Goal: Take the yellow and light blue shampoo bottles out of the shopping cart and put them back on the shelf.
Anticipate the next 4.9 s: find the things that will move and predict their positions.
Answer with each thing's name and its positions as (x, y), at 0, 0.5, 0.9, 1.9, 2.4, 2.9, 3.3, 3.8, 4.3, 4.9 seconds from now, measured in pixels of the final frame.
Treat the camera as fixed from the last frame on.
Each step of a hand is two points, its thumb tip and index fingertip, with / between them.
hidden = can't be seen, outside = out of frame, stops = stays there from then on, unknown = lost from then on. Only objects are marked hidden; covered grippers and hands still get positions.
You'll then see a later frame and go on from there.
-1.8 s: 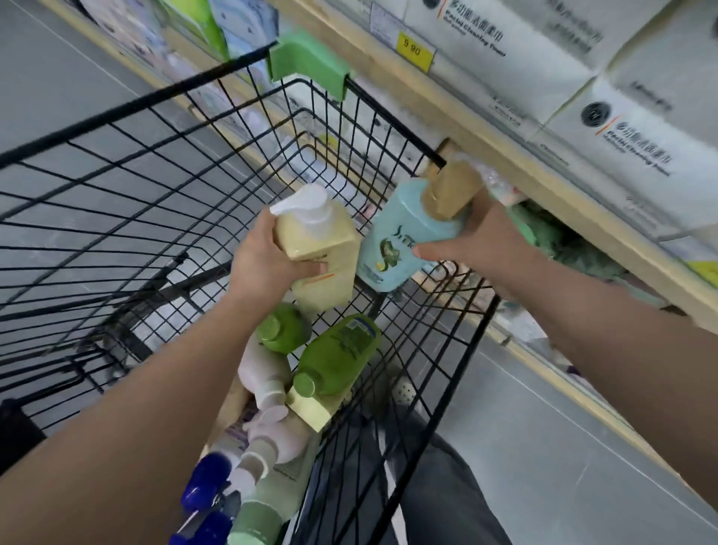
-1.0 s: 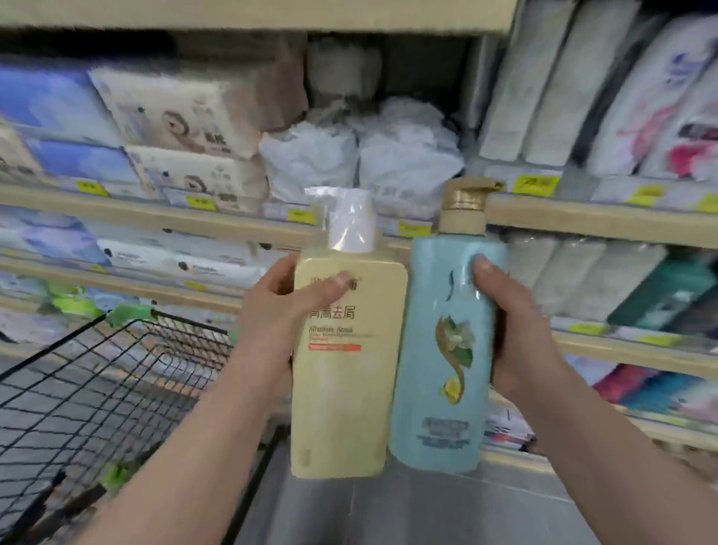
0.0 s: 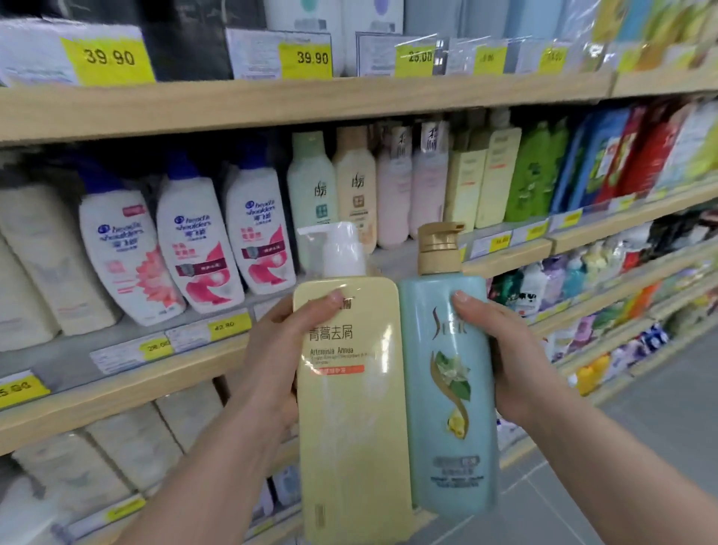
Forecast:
large yellow pump shampoo bottle: (352, 399) (474, 297) (578, 257) (619, 192) (631, 181) (638, 173) (643, 173) (640, 177) (630, 194) (589, 160)
light blue shampoo bottle with gold pump: (449, 384) (565, 282) (677, 235) outside (703, 131) (647, 158) (630, 163) stops
left hand: (344, 309)/(345, 301) (518, 210)/(497, 208) (655, 171)/(614, 174) (692, 143)/(673, 124) outside/(683, 117) outside/(694, 113) outside/(692, 116) outside/(689, 120) outside/(679, 139) outside/(682, 102)
right hand: (450, 309)/(420, 315) (588, 223)/(555, 230) (707, 183)/(673, 189) outside outside (661, 148)/(663, 121) (646, 141)/(638, 122) (648, 138)/(643, 120) (670, 170)/(640, 161) (648, 167)/(669, 107)

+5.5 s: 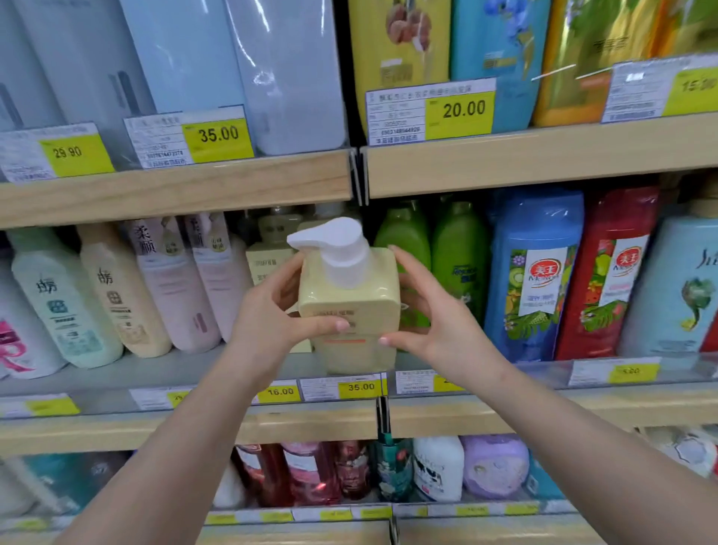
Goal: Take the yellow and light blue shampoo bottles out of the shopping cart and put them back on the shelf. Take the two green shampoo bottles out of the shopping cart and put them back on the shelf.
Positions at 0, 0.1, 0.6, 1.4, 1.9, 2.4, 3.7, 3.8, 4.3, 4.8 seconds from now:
large yellow pump shampoo bottle: (349, 306) (340, 304) (343, 297) (330, 294) (331, 302) stops
left hand: (346, 337)/(329, 262) (342, 328)/(322, 259) (330, 268)/(316, 233) (322, 263)/(311, 245) (262, 413)/(248, 371) outside outside outside outside outside
right hand: (372, 340)/(384, 241) (361, 330)/(376, 236) (394, 344)/(386, 304) (421, 373)/(405, 348) (399, 405)/(379, 370) outside outside outside outside outside

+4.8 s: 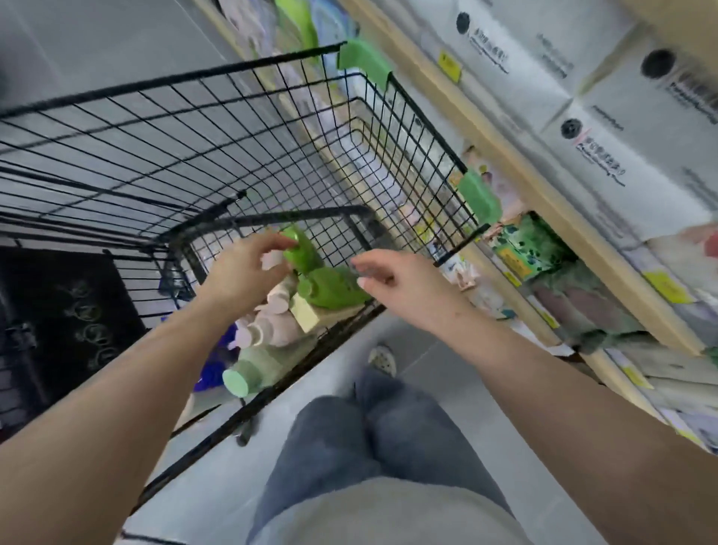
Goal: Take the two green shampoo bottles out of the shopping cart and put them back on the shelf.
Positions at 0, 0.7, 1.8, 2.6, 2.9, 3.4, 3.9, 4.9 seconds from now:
green Rejoice shampoo bottle: (301, 249) (304, 258) (325, 246) (584, 222) hidden hidden hidden hidden
green Rejoice shampoo bottle: (332, 288) (344, 280) (363, 253) outside outside hidden hidden hidden
left hand: (287, 261)/(297, 240) (287, 257)/(314, 238) (324, 252)/(324, 222) outside unknown
right hand: (355, 277)/(344, 254) (297, 296)/(294, 278) (362, 252)/(363, 220) outside unknown

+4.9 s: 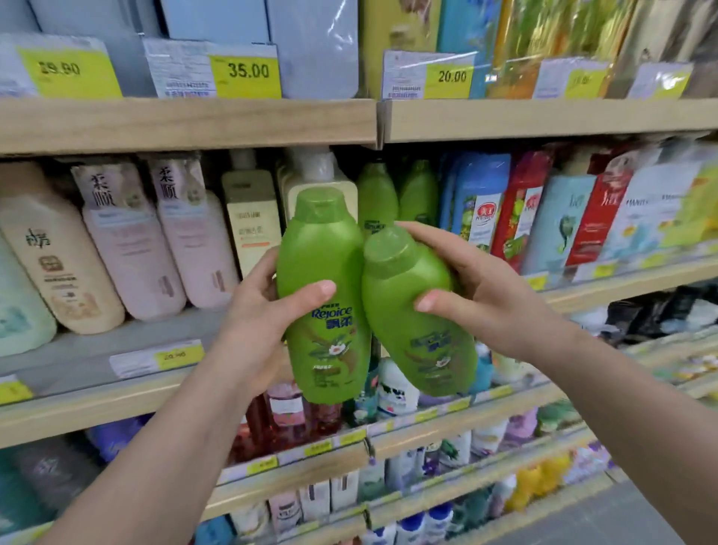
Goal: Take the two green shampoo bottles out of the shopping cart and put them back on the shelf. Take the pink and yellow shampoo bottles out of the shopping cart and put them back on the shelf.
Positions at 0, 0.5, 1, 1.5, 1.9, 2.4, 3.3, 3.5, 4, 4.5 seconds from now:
green Rejoice shampoo bottle: (323, 301) (387, 207) (401, 232) (402, 226) (392, 237) (392, 236) (389, 233) (389, 233) (389, 233) hidden
green Rejoice shampoo bottle: (417, 312) (451, 232) (466, 230) (439, 233) (434, 234) (433, 235) (438, 223) (438, 223) (438, 223) hidden
left hand: (340, 303)/(321, 255) (406, 233)/(374, 176) (417, 251)/(395, 203) (411, 221)/(394, 170) (384, 249)/(382, 170) (374, 262)/(379, 173) (392, 223)/(383, 195) (377, 253)/(370, 235) (311, 497)/(295, 457) outside
right hand: (405, 300)/(395, 225) (454, 253)/(454, 188) (480, 227)/(472, 183) (440, 206)/(436, 169) (436, 210)/(428, 153) (454, 209)/(434, 153) (434, 231)/(428, 215) (420, 260)/(412, 249) (381, 458)/(361, 406) outside

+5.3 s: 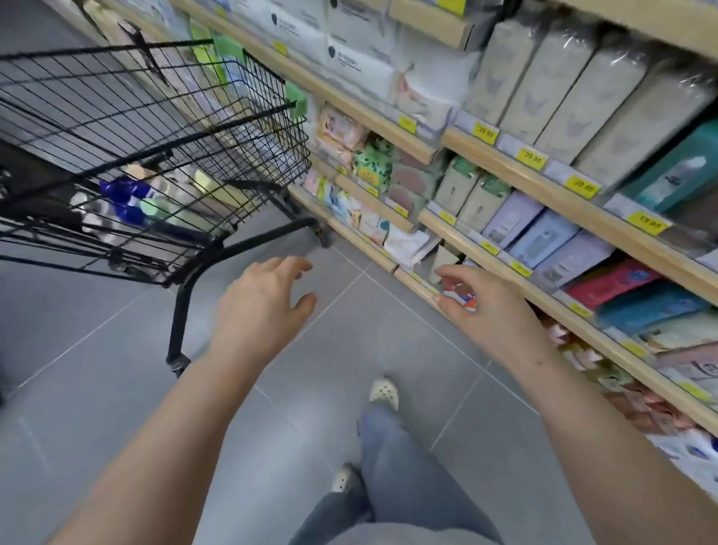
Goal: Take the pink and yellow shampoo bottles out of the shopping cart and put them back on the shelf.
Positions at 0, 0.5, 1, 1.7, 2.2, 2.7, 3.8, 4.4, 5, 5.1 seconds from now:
pink pump shampoo bottle: (179, 187) (179, 187) (179, 187) (179, 187) (195, 184) (195, 176) outside (576, 51) outside outside
small yellow boxed shampoo: (219, 189) (219, 189) (219, 189) (219, 189) (219, 186) (215, 178) outside (658, 99) outside outside
left hand: (317, 283)/(310, 253) (252, 143)/(248, 129) (175, 86)/(175, 80) (167, 172)/(195, 160) (190, 189)/(210, 183) (191, 181)/(212, 168) outside (595, 56)/outside outside outside
right hand: (433, 293)/(429, 267) (327, 139)/(323, 125) (244, 85)/(243, 73) (200, 173)/(204, 172) (201, 194)/(213, 186) (214, 177)/(215, 177) outside (663, 92)/outside outside unknown

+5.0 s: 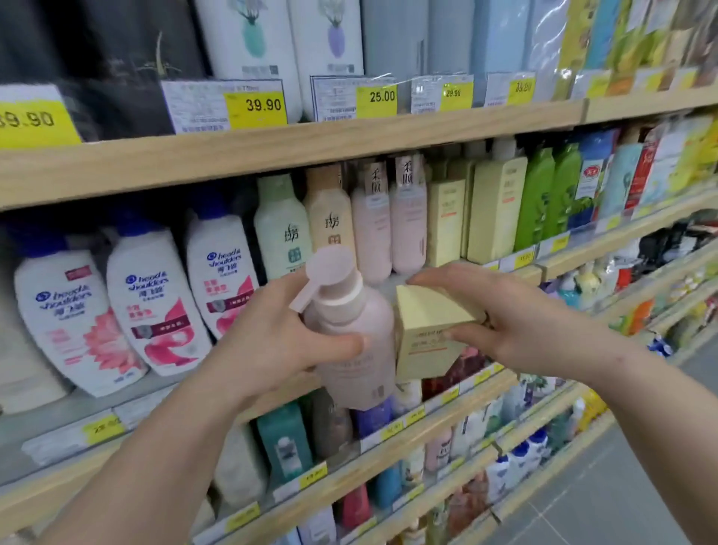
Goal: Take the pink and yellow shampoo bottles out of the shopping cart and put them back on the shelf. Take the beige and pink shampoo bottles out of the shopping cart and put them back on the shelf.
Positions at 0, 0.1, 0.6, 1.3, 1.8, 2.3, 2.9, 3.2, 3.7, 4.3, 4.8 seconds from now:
pink pump shampoo bottle: (352, 343) (367, 307) (430, 220) (404, 252) (393, 251) (384, 256) (379, 258) (379, 252) (395, 235) (395, 235) hidden
small yellow boxed shampoo: (432, 333) (449, 291) (514, 197) (499, 219) (485, 217) (476, 225) (475, 226) (498, 209) (498, 209) hidden hidden
left hand: (364, 345)/(359, 289) (395, 308)/(384, 258) (517, 206)/(505, 163) (470, 216)/(461, 192) (453, 202)/(437, 179) (448, 240)/(424, 204) (452, 243)/(427, 217) (449, 228)/(421, 203) (445, 262)/(429, 248) outside outside
right hand: (431, 325)/(392, 275) (452, 286)/(414, 238) (527, 200)/(497, 172) (494, 207)/(468, 183) (478, 189)/(449, 175) (485, 235)/(461, 198) (476, 239)/(462, 188) (488, 206)/(474, 178) (476, 262)/(458, 260) outside outside

